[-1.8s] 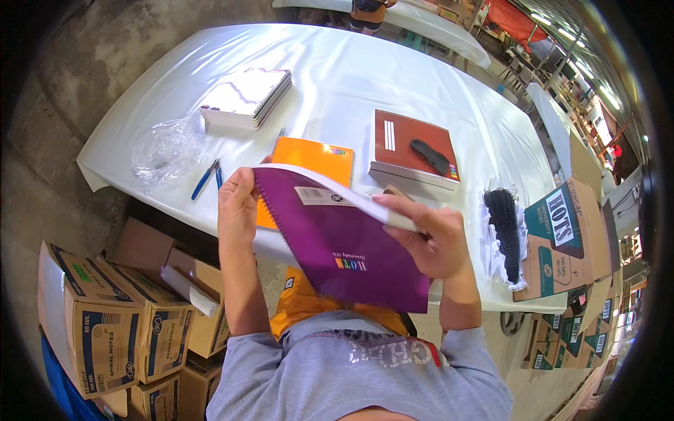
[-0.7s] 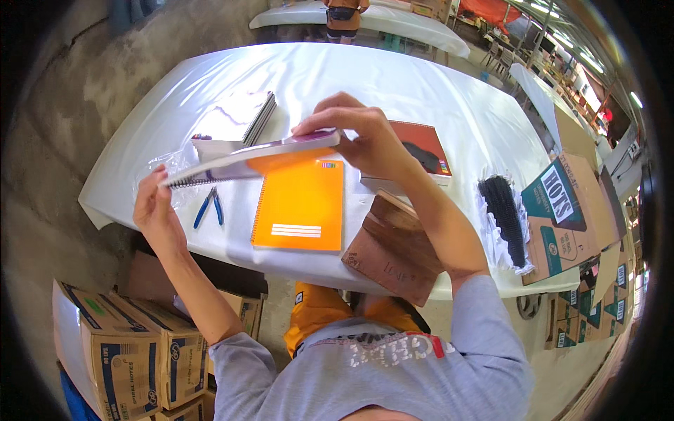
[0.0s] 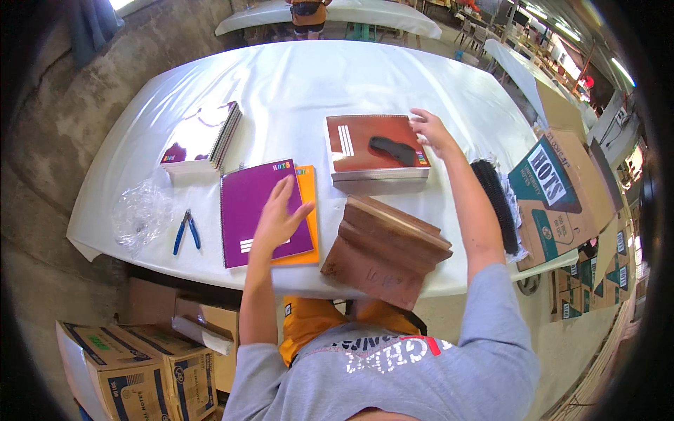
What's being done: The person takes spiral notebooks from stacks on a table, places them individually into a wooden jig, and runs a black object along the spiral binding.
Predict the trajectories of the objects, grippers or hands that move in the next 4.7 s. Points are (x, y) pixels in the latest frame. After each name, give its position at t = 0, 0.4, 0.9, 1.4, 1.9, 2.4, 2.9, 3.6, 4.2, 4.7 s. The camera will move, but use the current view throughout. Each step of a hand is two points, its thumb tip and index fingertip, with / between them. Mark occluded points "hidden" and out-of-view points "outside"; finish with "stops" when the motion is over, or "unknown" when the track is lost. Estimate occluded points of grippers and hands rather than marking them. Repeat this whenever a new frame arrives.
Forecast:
reddish-brown notebook: (375, 143) (379, 138) (389, 139) (395, 133) (382, 127) (387, 136) (398, 125) (432, 66) (479, 189) (418, 258)
black rubber pad: (393, 149) (401, 150) (413, 158) (417, 158) (415, 164) (414, 169) (412, 158) (380, 142) stops
left hand: (305, 205)/(287, 179) (351, 162)/(336, 151) (332, 141)/(314, 122) (331, 138)/(325, 119) (344, 118)/(342, 109) (341, 125)/(322, 120) (345, 132)/(333, 128) (354, 158)/(353, 118) (351, 219)/(347, 174) (372, 255)/(346, 223)
right hand: (407, 124)/(407, 112) (415, 137)/(416, 142) (424, 147)/(423, 144) (432, 149)/(432, 139) (429, 152)/(427, 143) (427, 157)/(426, 148) (431, 143)/(434, 134) (455, 89)/(459, 83) (518, 229)/(529, 208) (447, 276)/(460, 261)

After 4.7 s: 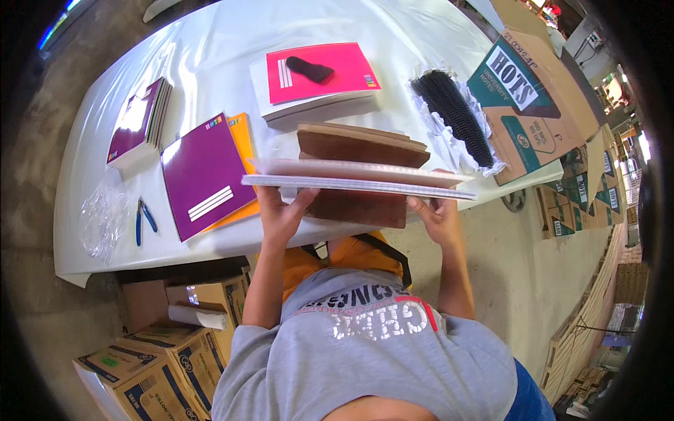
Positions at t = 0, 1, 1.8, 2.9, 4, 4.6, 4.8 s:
reddish-brown notebook: (358, 181) (330, 61) (348, 126) (333, 125) (335, 128) (334, 132) (341, 125)
black spiral coil: hidden hidden hidden (472, 144) (449, 146) (443, 153) (456, 151)
left hand: (316, 190)/(280, 161) (297, 129)/(274, 106) (280, 160)/(260, 133) (427, 143)/(409, 132) (396, 139)/(373, 114) (389, 144)/(361, 126) (393, 141)/(363, 119)
right hand: (411, 199)/(424, 180) (393, 88)/(404, 56) (439, 107)/(441, 101) (458, 146)/(460, 132) (451, 142)/(436, 131) (306, 88)/(314, 58) (328, 77)/(329, 60)

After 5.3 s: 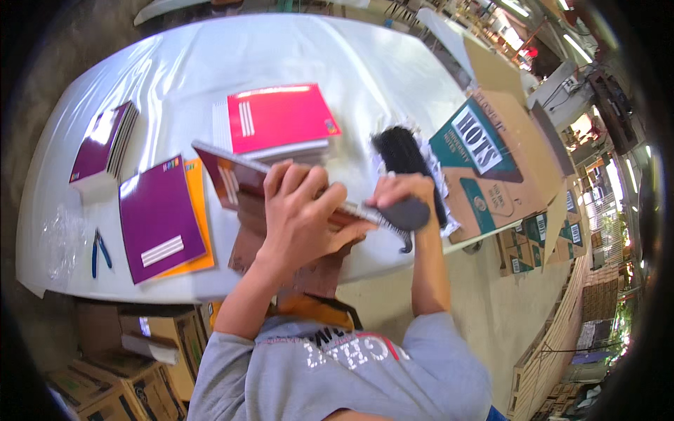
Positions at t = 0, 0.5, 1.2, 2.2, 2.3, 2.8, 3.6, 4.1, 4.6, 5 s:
reddish-brown notebook: (276, 192) (270, 191) (277, 186) (297, 188) (299, 186) (292, 190) (283, 192) (284, 195) (283, 194) (294, 192)
black rubber pad: (402, 213) (375, 195) (425, 207) (329, 152) (351, 135) (317, 161) (244, 130) (291, 110) (301, 122) (301, 122)
black spiral coil: (404, 238) (418, 235) (418, 240) (379, 203) (367, 192) (335, 187) (304, 183) (300, 187) (291, 175) (288, 163)
left hand: (362, 225)/(334, 206) (367, 225)/(336, 204) (372, 221)/(342, 154) (306, 187)/(262, 151) (298, 184)/(255, 151) (288, 175)/(235, 143) (264, 174)/(208, 145) (249, 181)/(199, 155) (215, 148)/(188, 160) (205, 142)/(193, 160)
right hand: (387, 205)/(386, 203) (382, 203)/(376, 191) (380, 200)/(378, 192) (337, 157)/(326, 145) (332, 156)/(322, 145) (305, 151)/(294, 141) (252, 142)/(244, 131) (300, 124)/(295, 105) (301, 200)/(291, 185) (341, 222)/(335, 206)

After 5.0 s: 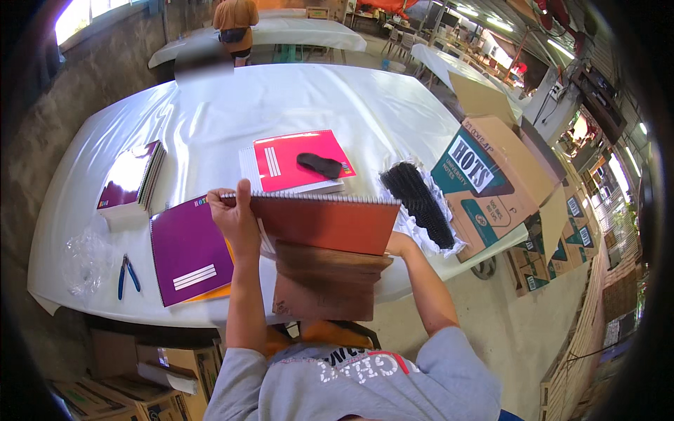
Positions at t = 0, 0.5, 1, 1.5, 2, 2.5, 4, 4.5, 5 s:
reddish-brown notebook: (318, 223) (257, 125) (266, 217) (270, 228) (214, 267) (177, 234) (188, 252) stops
pink notebook: (302, 160) (302, 160) (302, 160) (302, 160) (302, 160) (302, 160) (312, 169) (337, 175) (333, 169)
black rubber pad: (319, 165) (319, 165) (319, 165) (319, 165) (319, 165) (319, 165) (326, 177) (360, 184) (356, 181)
black spiral coil: (314, 197) (163, 108) (190, 243) (215, 240) (166, 278) (140, 252) hidden (156, 266) (156, 266)
left hand: (245, 178)/(232, 194) (118, 123)/(137, 119) (143, 172)/(158, 167) (164, 200)/(169, 192) (111, 241)/(118, 241) (138, 299)/(134, 284) (249, 184)/(246, 163) (254, 179)/(244, 150) (266, 159)/(251, 130)
right hand: (359, 249)/(353, 237) (353, 177)/(339, 178) (297, 202)/(295, 157) (297, 231)/(279, 200) (214, 269)/(189, 240) (220, 222)/(208, 230) (343, 163)/(347, 157) (374, 175)/(375, 171) (371, 169)/(373, 165)

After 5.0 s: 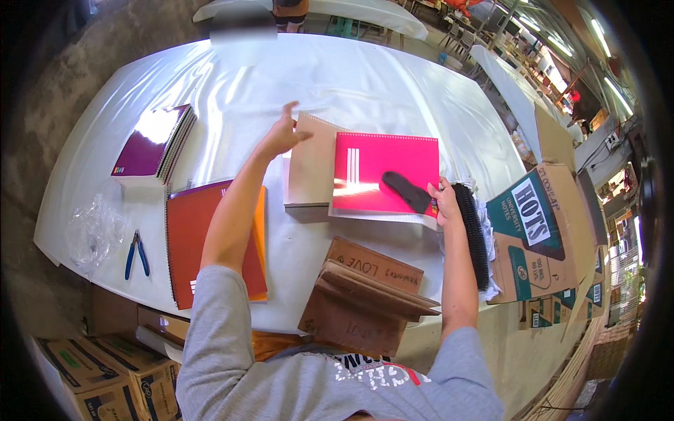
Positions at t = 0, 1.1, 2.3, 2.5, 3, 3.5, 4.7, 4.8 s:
pink notebook: (385, 175) (357, 94) (415, 218) (417, 234) (397, 284) (438, 330) (382, 278) (384, 283)
black rubber pad: (406, 192) (345, 165) stops
black spiral coil: hidden hidden hidden hidden hidden hidden (513, 260) (515, 281)
left hand: (312, 147)/(299, 109) (315, 103)/(306, 94) (313, 231)/(319, 215) (308, 242)/(307, 212) (311, 261)/(309, 238) (298, 261)/(291, 228) (458, 301)/(447, 293) (460, 303)/(446, 292)
right hand: (425, 182)/(427, 177) (401, 114)/(413, 96) (447, 237)/(464, 214) (456, 248)/(476, 217) (439, 285)/(458, 258) (476, 253)/(472, 231) (512, 242)/(513, 217) (518, 273)/(513, 251)

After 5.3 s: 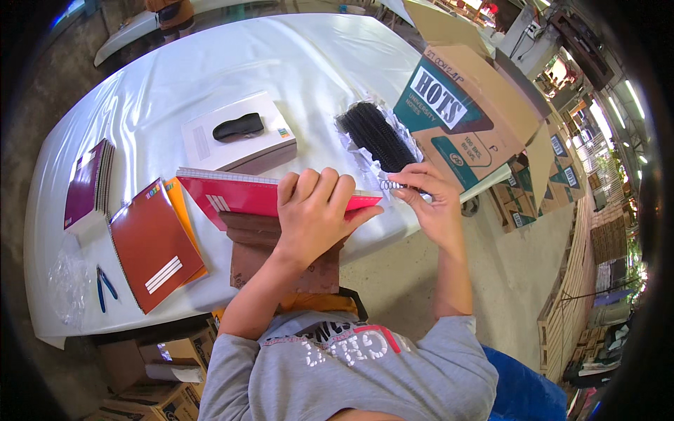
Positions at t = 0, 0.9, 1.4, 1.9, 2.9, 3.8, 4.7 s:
pink notebook: (272, 197) (266, 197) (267, 210) (262, 214) (258, 206) (283, 209) (276, 205)
black rubber pad: (238, 127) (238, 127) (238, 127) (232, 131) (364, 191) (341, 179) (303, 177)
black spiral coil: (405, 187) (403, 206) (407, 216) (383, 235) (413, 232) (402, 225) (342, 200)
left hand: (372, 205)/(342, 195) (369, 215)/(348, 190) (337, 217)/(306, 200) (332, 230)/(308, 219) (366, 225)/(334, 210) (307, 204)/(256, 186) (286, 202)/(239, 185)
right hand: (397, 194)/(393, 177) (399, 203)/(389, 200) (389, 200)/(370, 194) (251, 140)/(231, 122) (360, 192)/(352, 177) (347, 185)/(334, 178) (310, 165)/(298, 164)

